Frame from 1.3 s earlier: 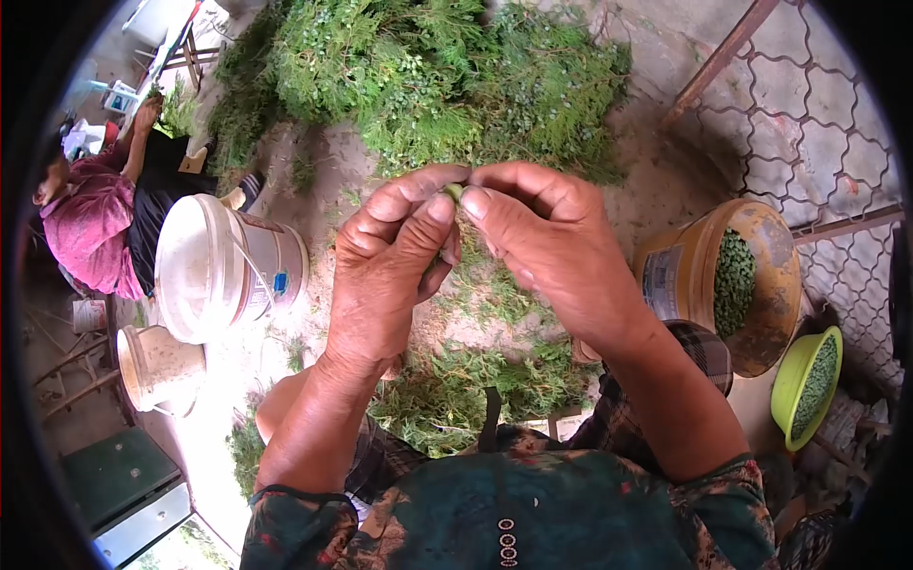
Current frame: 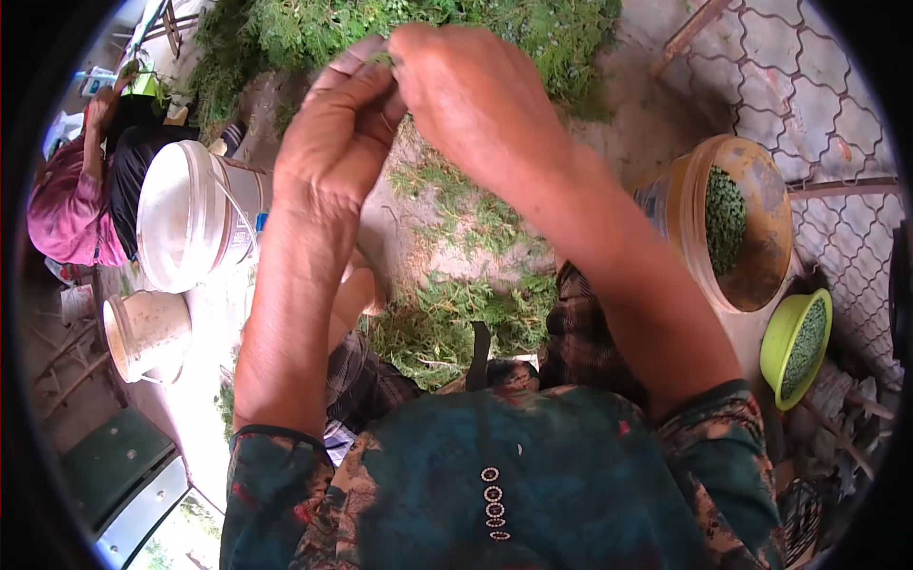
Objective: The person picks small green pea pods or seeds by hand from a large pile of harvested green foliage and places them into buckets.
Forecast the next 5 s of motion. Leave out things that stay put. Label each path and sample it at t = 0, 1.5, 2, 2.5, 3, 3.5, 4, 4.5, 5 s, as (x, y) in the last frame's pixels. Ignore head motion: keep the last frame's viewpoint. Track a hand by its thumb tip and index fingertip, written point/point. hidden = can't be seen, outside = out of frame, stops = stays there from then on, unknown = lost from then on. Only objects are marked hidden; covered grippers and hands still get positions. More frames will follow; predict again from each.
handful of green seed pods: (382, 60) (542, 176) (546, 180) (562, 172) (567, 182) (562, 178) (572, 181) (573, 174) (575, 165)
left hand: (376, 66)/(379, 46) (438, 125)/(436, 125) (507, 155)/(506, 155) (526, 160)/(527, 157) (459, 136)/(457, 126) (516, 151)/(513, 143) (539, 118)/(535, 104) (543, 121)/(549, 121) (565, 130)/(562, 132)
right hand: (412, 74)/(413, 64) (532, 159)/(531, 171) (538, 162)/(532, 171) (558, 151)/(552, 160) (561, 161)/(556, 171) (562, 160)/(551, 168) (567, 164)/(565, 171) (574, 157)/(565, 160) (584, 152)/(570, 150)

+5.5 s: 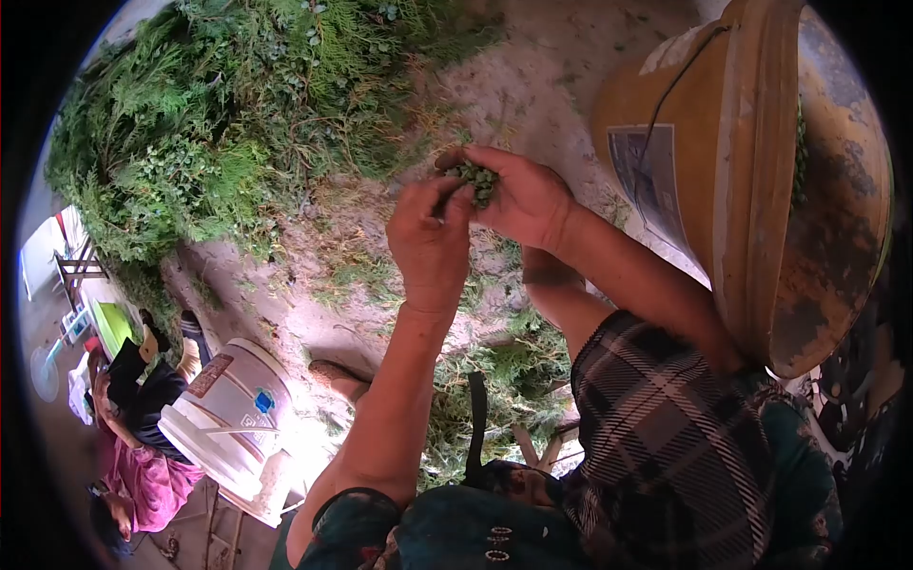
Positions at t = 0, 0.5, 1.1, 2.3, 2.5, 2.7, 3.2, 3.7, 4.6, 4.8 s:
handful of green seed pods: (475, 181) (472, 205) (490, 164) hidden hidden hidden hidden hidden hidden hidden
cypress sprig with seed pods: hidden hidden hidden (186, 162) (87, 284) (73, 433) hidden outside outside outside
left hand: (465, 191)/(459, 182) (433, 180)/(433, 184) (502, 200)/(493, 197) (184, 175)/(192, 165) (86, 302)/(98, 286) (81, 443)/(81, 443) unknown
right hand: (473, 146)/(452, 157) (456, 171)/(449, 183) (492, 141)/(476, 147) (383, 316)/(421, 322) unknown

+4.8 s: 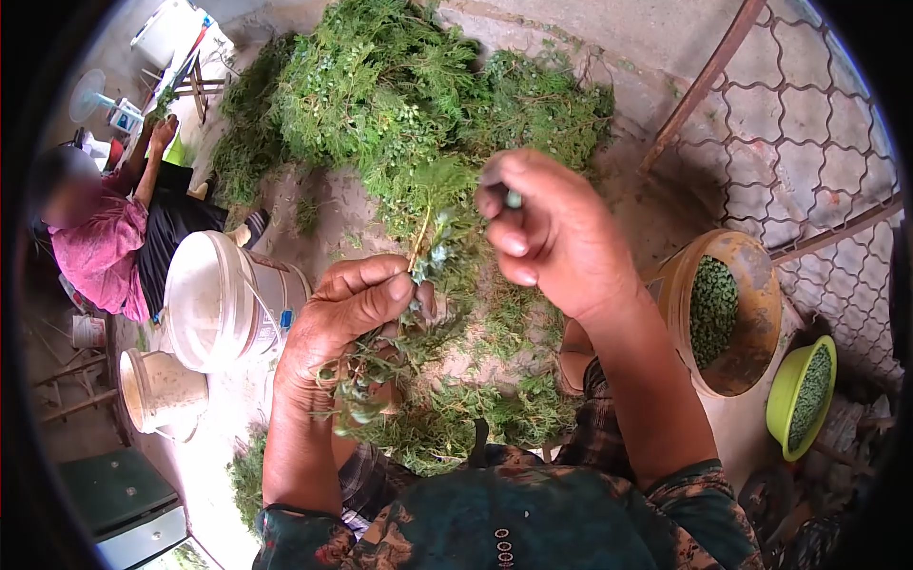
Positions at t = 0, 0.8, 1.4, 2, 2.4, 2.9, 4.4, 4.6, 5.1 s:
cypress sprig with seed pods: (397, 313) (374, 311) (394, 315) (398, 318) (398, 319) (384, 319) (388, 308) (373, 309) (351, 284)
handful of green seed pods: (512, 199) (571, 167) hidden hidden hidden (500, 285) (468, 281) (458, 294) (502, 260)
left hand: (405, 277)/(418, 292) (373, 263)/(384, 246) (401, 268)/(418, 265) (411, 267)/(424, 266) (403, 265)/(431, 267) (394, 267)/(407, 264) (367, 264)/(389, 300) (351, 260)/(361, 284) (349, 233)/(367, 239)
right hand: (515, 159)/(507, 188) (587, 151)/(577, 162) (512, 201)/(508, 228) (463, 259)/(470, 275) (481, 230)/(476, 262) (488, 237)/(466, 254) (477, 252)/(471, 269) (461, 270)/(452, 283) (517, 213)/(498, 237)

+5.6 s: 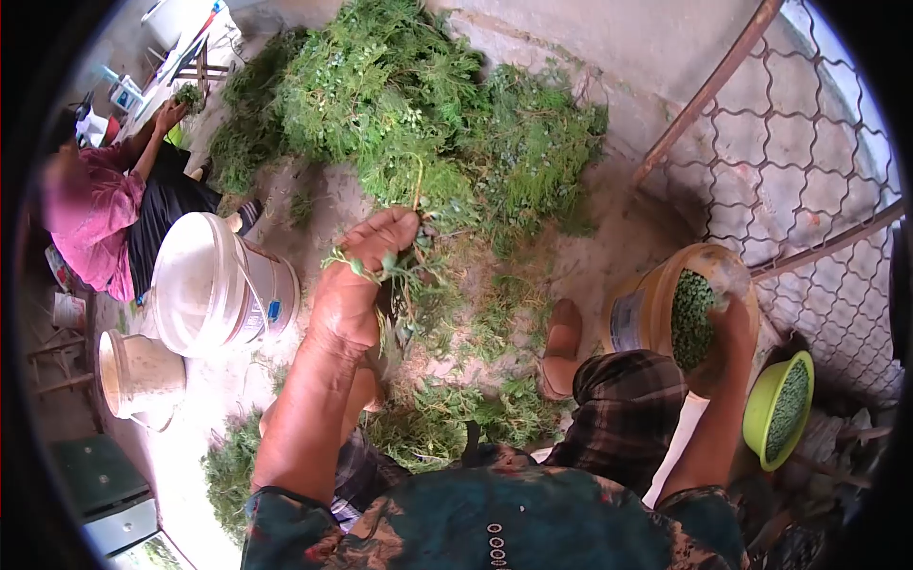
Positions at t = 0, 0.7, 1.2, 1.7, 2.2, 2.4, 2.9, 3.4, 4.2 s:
cypress sprig with seed pods: (397, 268) (422, 286) (429, 280) (413, 285) (391, 291) (397, 287) (399, 286) (412, 281) (408, 284)
handful of green seed pods: hidden (484, 239) (486, 252) (474, 257) (503, 251) (504, 249) (504, 244) (493, 247) (492, 250)
left hand: (403, 217)/(413, 216) (446, 246)/(449, 260) (440, 241)/(444, 248) (425, 238)/(436, 238) (336, 250)/(418, 242) (333, 248)/(419, 239) (412, 231)/(437, 244) (406, 219)/(419, 233) (413, 217)/(420, 221)
right hand: (726, 294)/(737, 284) (459, 257)/(477, 252) (475, 270)/(473, 272) (477, 222)/(451, 240) (501, 226)/(484, 233) (485, 230)/(473, 232) (504, 227)/(490, 226) (458, 244)/(457, 243) (463, 248)/(460, 255)

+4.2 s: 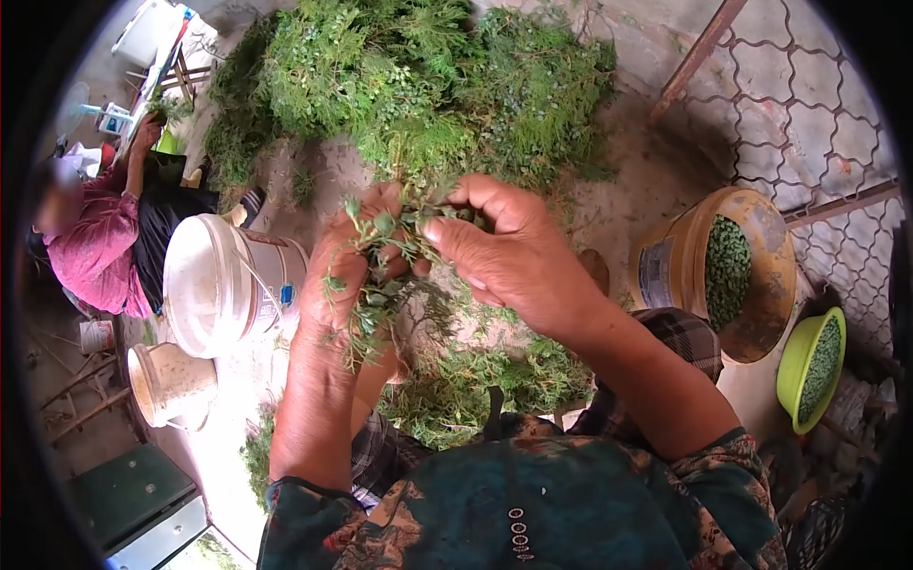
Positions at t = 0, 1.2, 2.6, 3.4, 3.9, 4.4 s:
handful of green seed pods: (474, 219) hidden (495, 228) (481, 241) hidden hidden
left hand: (378, 191)/(398, 190) (396, 195)/(413, 190) (383, 191)/(399, 185) (382, 194)/(382, 188) (364, 181)/(372, 179) (401, 206)/(390, 179)
right hand: (435, 222)/(437, 230) (444, 219)/(433, 216) (474, 173)/(474, 198) (437, 243)/(443, 269) (822, 190)/(812, 191) (389, 238)/(436, 243)

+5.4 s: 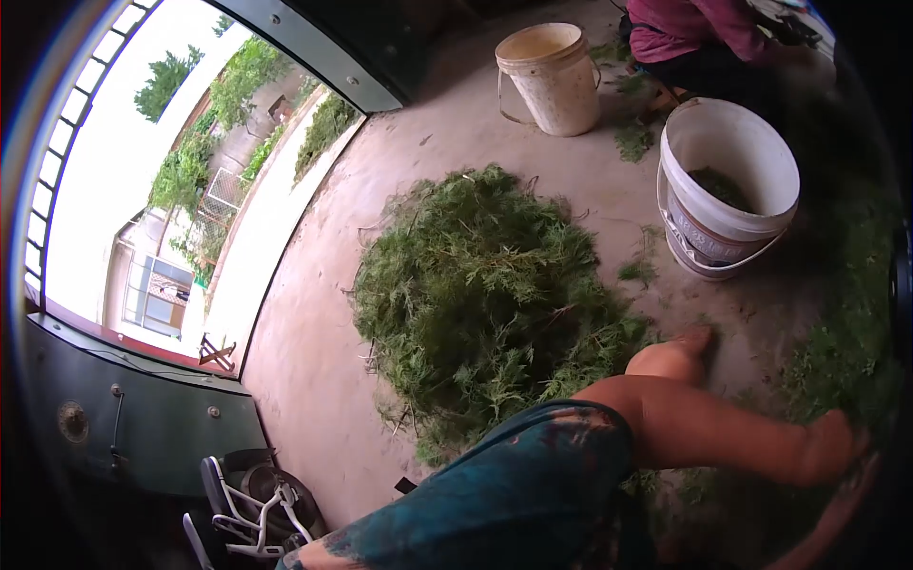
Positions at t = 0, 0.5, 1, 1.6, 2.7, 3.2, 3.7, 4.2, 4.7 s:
cypress sprig with seed pods: hidden hidden hidden hidden (841, 473) (851, 476) (867, 393) (846, 442) (850, 462)
handful of green seed pods: hidden hidden hidden hidden hidden (824, 529) (816, 529) hidden (809, 544)
left hand: (825, 461)/(835, 450) (829, 474)/(830, 461) (823, 461)/(826, 447) (849, 432)/(852, 424) (861, 456)/(867, 447) unknown

